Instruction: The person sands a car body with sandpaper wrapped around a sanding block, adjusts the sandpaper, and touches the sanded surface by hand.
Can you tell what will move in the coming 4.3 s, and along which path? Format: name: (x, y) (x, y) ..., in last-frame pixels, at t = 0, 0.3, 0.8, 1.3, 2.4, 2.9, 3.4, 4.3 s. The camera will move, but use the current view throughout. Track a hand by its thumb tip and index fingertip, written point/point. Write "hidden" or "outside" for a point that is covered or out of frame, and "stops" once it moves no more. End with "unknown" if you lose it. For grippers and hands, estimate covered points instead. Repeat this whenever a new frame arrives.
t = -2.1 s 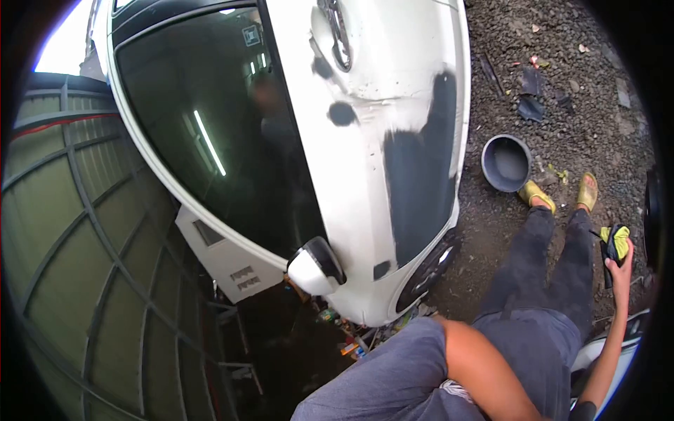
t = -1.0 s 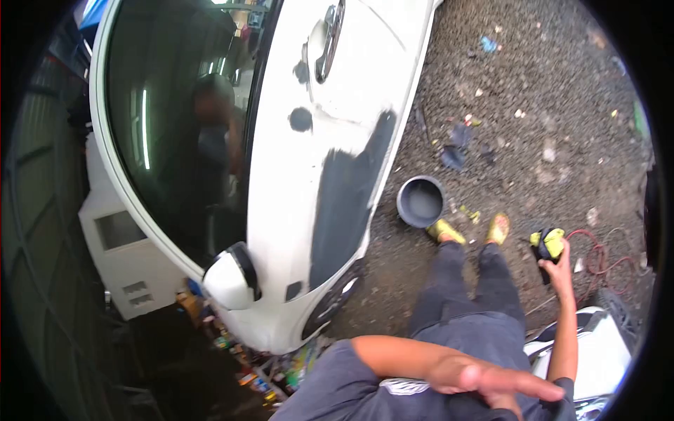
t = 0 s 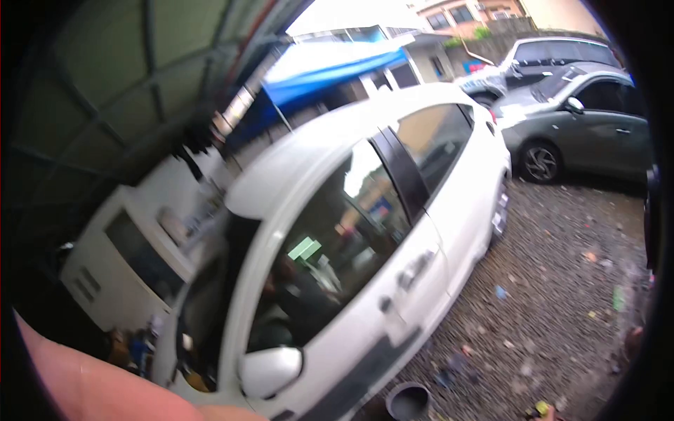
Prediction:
sanding block wrapped in dark sandpaper: (529, 416) (531, 417) (535, 420) outside outside outside outside outside
yellow and black rag: (542, 408) (543, 409) (545, 411) outside outside outside outside outside

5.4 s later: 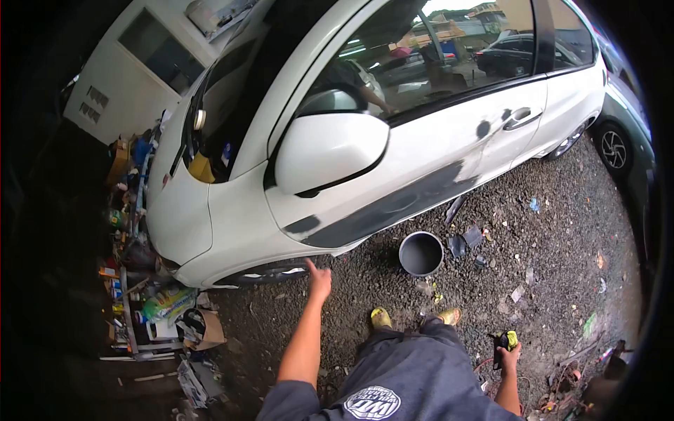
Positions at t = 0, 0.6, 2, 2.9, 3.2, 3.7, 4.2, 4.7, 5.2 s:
sanding block wrapped in dark sandpaper: (499, 344) (459, 374) (299, 375) (293, 237) (294, 227) (307, 223) (288, 232) (308, 223) (316, 221)
yellow and black rag: (512, 339) (473, 375) (308, 361) (279, 204) (287, 204) hidden hidden hidden hidden
left hand: (329, 270)/(305, 261) (339, 227)/(311, 222) (300, 371)/(333, 358) (266, 207)/(280, 213) (276, 211)/(280, 213) (279, 210)/(281, 214) (281, 214)/(281, 216) stops
right hand: (498, 350)/(512, 339) (452, 380)/(475, 373) (298, 382)/(311, 364) (282, 243)/(294, 236) (283, 232)/(293, 227) (293, 229)/(300, 222) (286, 237)/(289, 229) (296, 231)/(303, 224) (301, 225)/(310, 222)

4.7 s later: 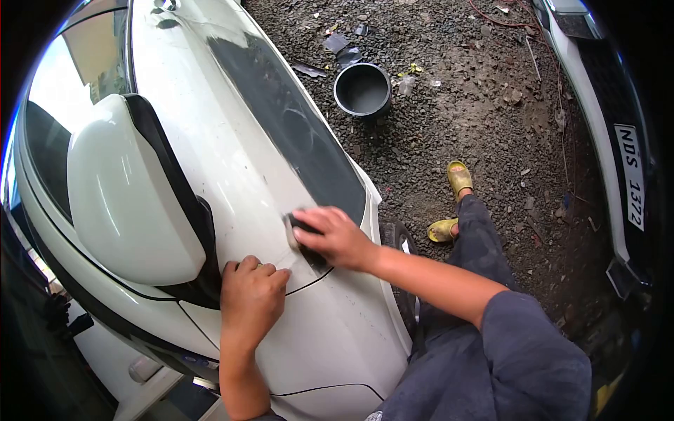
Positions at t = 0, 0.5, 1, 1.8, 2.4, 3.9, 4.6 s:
sanding block wrapped in dark sandpaper: (300, 230) (293, 215) (304, 241) (291, 220) (314, 256) (287, 222) (289, 219)
right hand: (319, 252)/(300, 239) (306, 243)/(293, 225) (319, 258)/(302, 245) (311, 241)/(292, 228) (324, 262)/(306, 254) (308, 243)/(291, 234) (313, 243)/(295, 233)

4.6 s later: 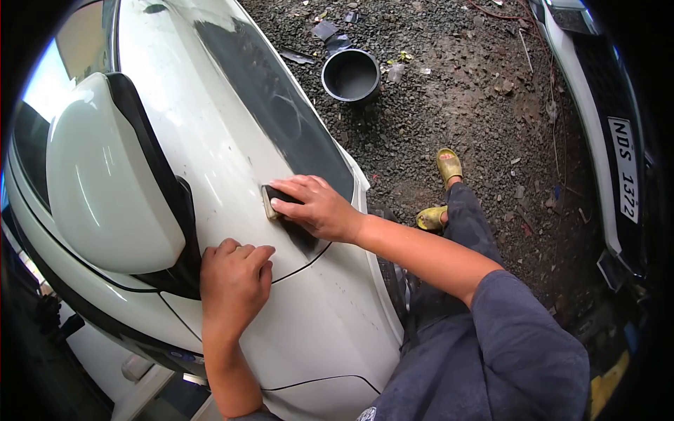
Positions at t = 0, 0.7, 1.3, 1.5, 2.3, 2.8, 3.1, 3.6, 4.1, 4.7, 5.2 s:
sanding block wrapped in dark sandpaper: (275, 202) (298, 230) (279, 189) (286, 208) (292, 183) (295, 207) (295, 195) (293, 193) (302, 199) (311, 197) (308, 196)
left hand: (265, 264)/(270, 254) (264, 265)/(269, 254) (264, 265)/(269, 255) (264, 264)/(268, 254) (264, 266)/(269, 256) (264, 265)/(269, 254) (266, 265)/(270, 254) (266, 265)/(269, 255) (269, 269)/(270, 269) (270, 265)/(271, 262) (269, 267)/(272, 261)
right hand: (301, 227)/(281, 217) (308, 240)/(293, 225) (287, 206)/(278, 185) (288, 221)/(285, 198) (287, 197)/(292, 178) (293, 211)/(300, 184) (293, 208)/(299, 183) (290, 200)/(297, 178) (295, 213)/(303, 192) (304, 208)/(313, 191) (303, 203)/(313, 186)

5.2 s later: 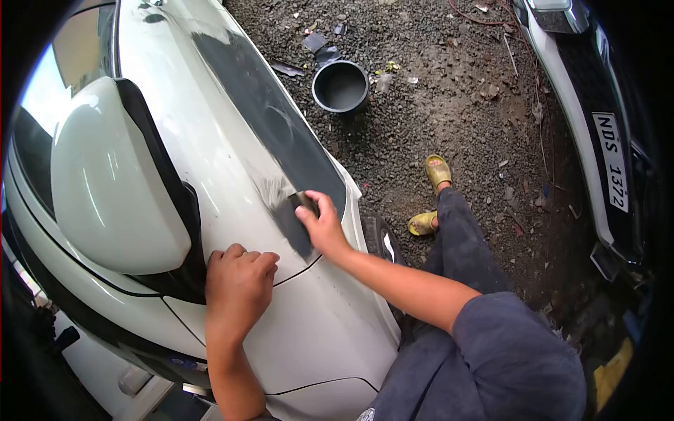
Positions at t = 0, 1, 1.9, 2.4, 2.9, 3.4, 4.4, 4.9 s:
sanding block wrapped in dark sandpaper: (303, 203) (289, 220) (281, 198) (283, 198) (297, 218) (305, 201) (415, 154) (525, 152)
yellow and black rag: hidden hidden hidden hidden hidden hidden (416, 167) (528, 144)
left hand: (270, 269)/(272, 263) (258, 272)/(271, 256) (266, 263)/(268, 251) (265, 260)/(268, 246) (268, 259)/(269, 245) (267, 259)/(269, 243) (437, 155)/(409, 118) (286, 174)/(267, 143)
right hand: (299, 210)/(308, 193) (289, 228)/(281, 205) (298, 220)/(283, 202) (301, 221)/(287, 203) (299, 224)/(290, 204) (302, 207)/(300, 188) (415, 187)/(398, 136) (525, 156)/(528, 136)

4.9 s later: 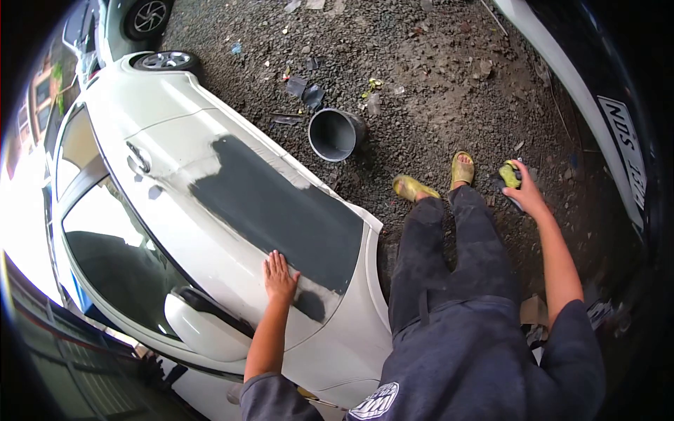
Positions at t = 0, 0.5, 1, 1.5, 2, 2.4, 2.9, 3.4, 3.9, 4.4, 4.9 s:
sanding block wrapped in dark sandpaper: (507, 186) (529, 247) (512, 225) (519, 233) (517, 232) (518, 223) (514, 228) (506, 237) (508, 223) (509, 224) (515, 229)
yellow and black rag: (510, 175) (536, 240) (519, 216) (527, 225) (525, 225) (525, 214) (522, 220) (512, 228) (515, 215) (516, 216) (522, 220)
left hand: (299, 271)/(280, 253) (255, 221)/(235, 208) (278, 241)/(253, 227) (309, 266)/(286, 249) unknown
right hand: (505, 193)/(511, 162) (529, 251)/(542, 228) (512, 228)/(526, 202) (520, 236)/(533, 211) (519, 236)/(532, 212) (519, 226)/(531, 200) (515, 233)/(527, 207) (505, 240)/(519, 216) (508, 227)/(522, 203) (509, 227)/(523, 203) (514, 233)/(528, 207)

